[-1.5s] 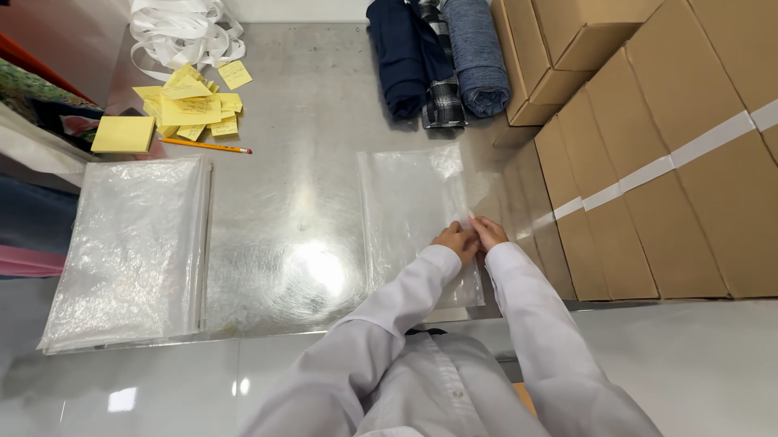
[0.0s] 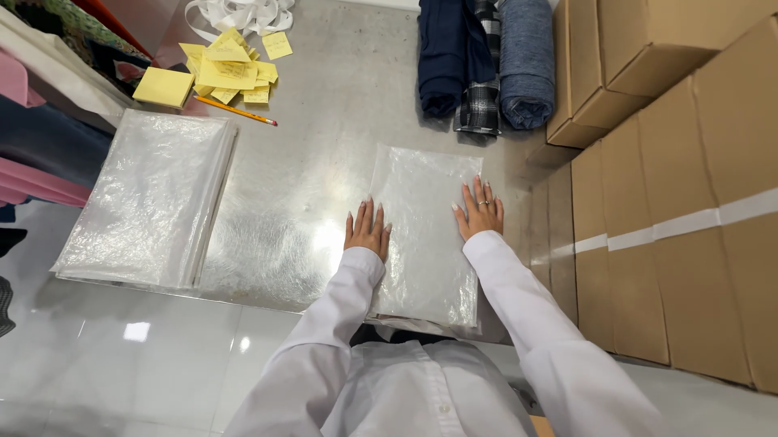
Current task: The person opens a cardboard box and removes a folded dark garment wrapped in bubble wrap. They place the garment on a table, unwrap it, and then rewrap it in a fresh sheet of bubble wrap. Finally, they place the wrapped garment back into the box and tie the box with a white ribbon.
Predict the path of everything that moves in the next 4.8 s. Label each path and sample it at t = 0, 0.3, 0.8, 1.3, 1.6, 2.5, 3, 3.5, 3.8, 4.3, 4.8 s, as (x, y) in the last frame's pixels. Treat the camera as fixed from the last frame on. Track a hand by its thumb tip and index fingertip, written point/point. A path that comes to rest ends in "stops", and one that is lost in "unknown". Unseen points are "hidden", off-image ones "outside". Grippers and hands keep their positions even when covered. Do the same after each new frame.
clear plastic bag: (425, 237) (425, 237) (425, 237) (425, 237) (425, 237) (423, 247) (324, 300) (48, 291) (57, 232) (143, 195) (131, 191)
left hand: (391, 227)/(383, 206) (429, 212)/(415, 187) (401, 168)/(393, 150) (412, 240)/(410, 216) (401, 241)/(402, 217) (376, 241)/(364, 233) (285, 266)/(288, 264) outside/(68, 282) outside/(40, 237) (113, 186)/(106, 184) (101, 173)/(98, 170)
right hand: (456, 206)/(463, 186) (452, 207)/(460, 184) (455, 203)/(462, 180) (455, 199)/(463, 177) (423, 239)/(423, 216) (436, 244)/(423, 219) (324, 243)/(312, 237) (167, 228)/(169, 218) (153, 192)/(174, 184) (206, 185)/(218, 186) (206, 190)/(216, 195)

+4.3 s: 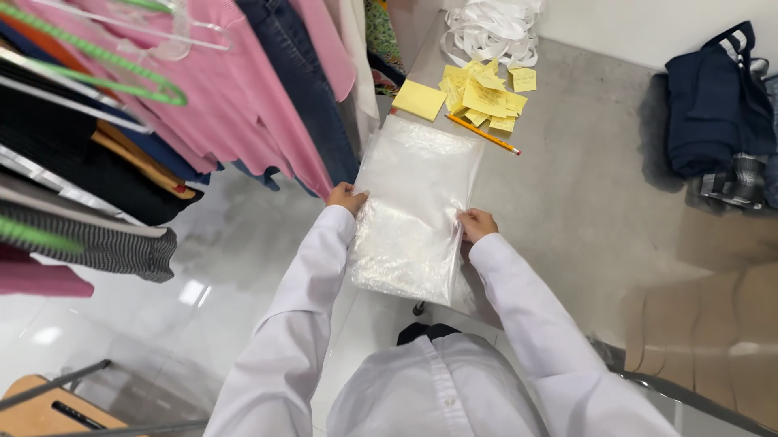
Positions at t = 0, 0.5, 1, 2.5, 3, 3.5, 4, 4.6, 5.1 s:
clear plastic bag: (413, 212) (403, 205) (396, 205) stops
left hand: (368, 194)/(356, 190) (361, 180)/(355, 177) (358, 177)/(356, 170) (387, 172)/(378, 151) (423, 172)/(413, 154) (395, 143)/(396, 127) (374, 184)/(375, 165) (373, 191)/(374, 172) (365, 232)/(366, 206)
right hand: (456, 212)/(458, 214) (452, 217)/(455, 222) (451, 219)/(455, 224) (404, 169)/(409, 150) (425, 166)/(440, 143) (438, 164)/(442, 142) (435, 163)/(444, 141) (412, 232)/(423, 210) (407, 227)/(421, 206)

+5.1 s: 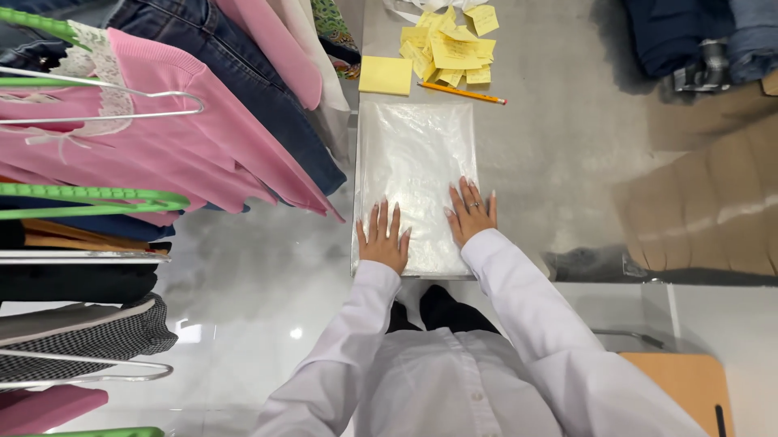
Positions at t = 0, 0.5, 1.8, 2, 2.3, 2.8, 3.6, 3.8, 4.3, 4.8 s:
flat cardboard box: hidden hidden outside outside outside outside outside outside (659, 216) (658, 193)
left hand: (410, 232)/(400, 206) (413, 231)/(400, 207) outside outside outside outside outside outside (483, 248)/(468, 238) (628, 221)/(564, 215)
right hand: (448, 211)/(452, 185) (481, 263)/(479, 235) outside outside outside unknown

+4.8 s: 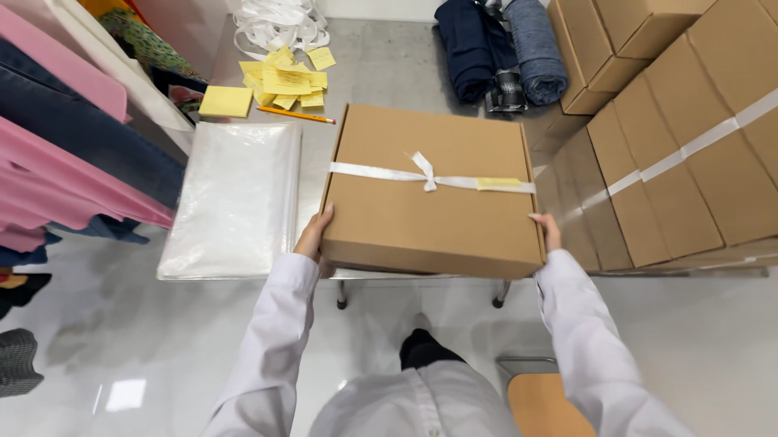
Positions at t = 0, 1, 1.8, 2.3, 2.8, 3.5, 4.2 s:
flat cardboard box: (430, 188) (443, 171) stops
yellow sticky note: (498, 185) (489, 119) (289, 118) (295, 74) stops
white ribbon: (429, 180) (429, 180) (429, 180) (429, 180) (429, 180) (441, 175) (446, 168)
left hand: (345, 198)/(334, 205) (417, 176)/(404, 157) (277, 122)/(269, 120) (313, 113)/(308, 103) (390, 151)/(385, 139) (436, 179)/(424, 168) (445, 177)/(436, 168)
right hand: (535, 216)/(522, 211) (493, 126)/(497, 121) (352, 111)/(352, 107) (357, 110)/(357, 107) (420, 134)/(422, 122) (446, 166)/(448, 161) (453, 157)/(457, 158)

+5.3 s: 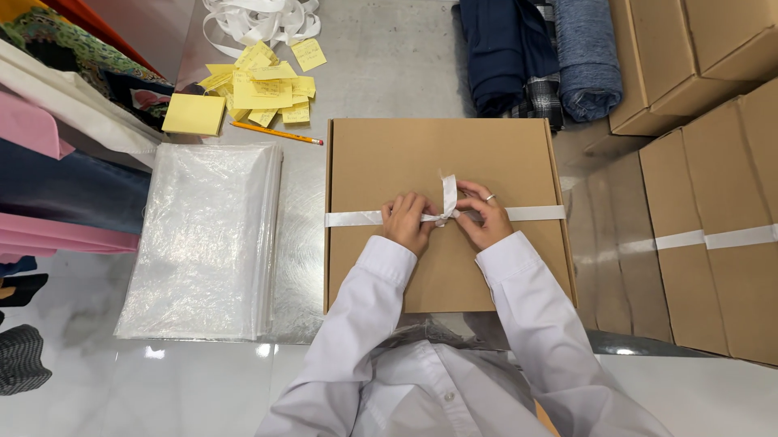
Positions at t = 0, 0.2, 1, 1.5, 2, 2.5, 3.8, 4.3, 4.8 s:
white ribbon: (446, 214) (447, 214) (448, 213) (445, 212) (447, 211) (451, 214) (359, 223) (279, 259) (282, 276)
left hand: (439, 225)/(431, 216) (439, 224)/(431, 215) (446, 223)/(442, 204) (437, 216)/(443, 207) (444, 220)/(440, 214) (442, 220)/(434, 209) (344, 211)/(340, 206) (330, 236)/(328, 220) (329, 251)/(325, 247)
right hand: (454, 215)/(452, 207) (454, 221)/(450, 210) (454, 214)/(454, 207) (456, 210)/(455, 203) (462, 204)/(460, 199) (488, 191)/(484, 186) (555, 198)/(556, 193) (559, 221)/(560, 211) (568, 229)/(561, 227)

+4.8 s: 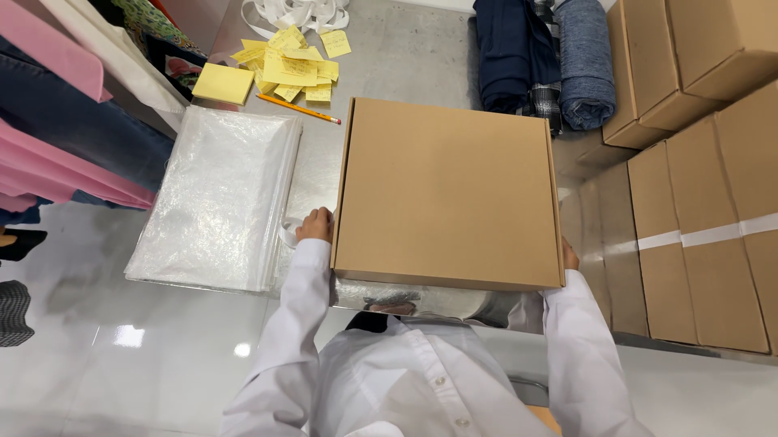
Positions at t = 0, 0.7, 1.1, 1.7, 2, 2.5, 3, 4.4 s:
white ribbon: (289, 231) (519, 288) (470, 283) (430, 326) (428, 294) (337, 318) (174, 304) outside
left hand: (332, 222)/(328, 218) (338, 280)/(328, 279) (367, 318)/(355, 314) (356, 327)/(345, 327) (379, 336)/(366, 330) (334, 351)/(327, 343) (111, 316)/(111, 300) (208, 75)/(219, 82)
right hand: (559, 216)/(553, 217) (528, 290)/(532, 286) (503, 332)/(502, 330) (524, 333)/(522, 330) (478, 335)/(484, 324) (337, 349)/(328, 343) (127, 387)/(99, 321) outside

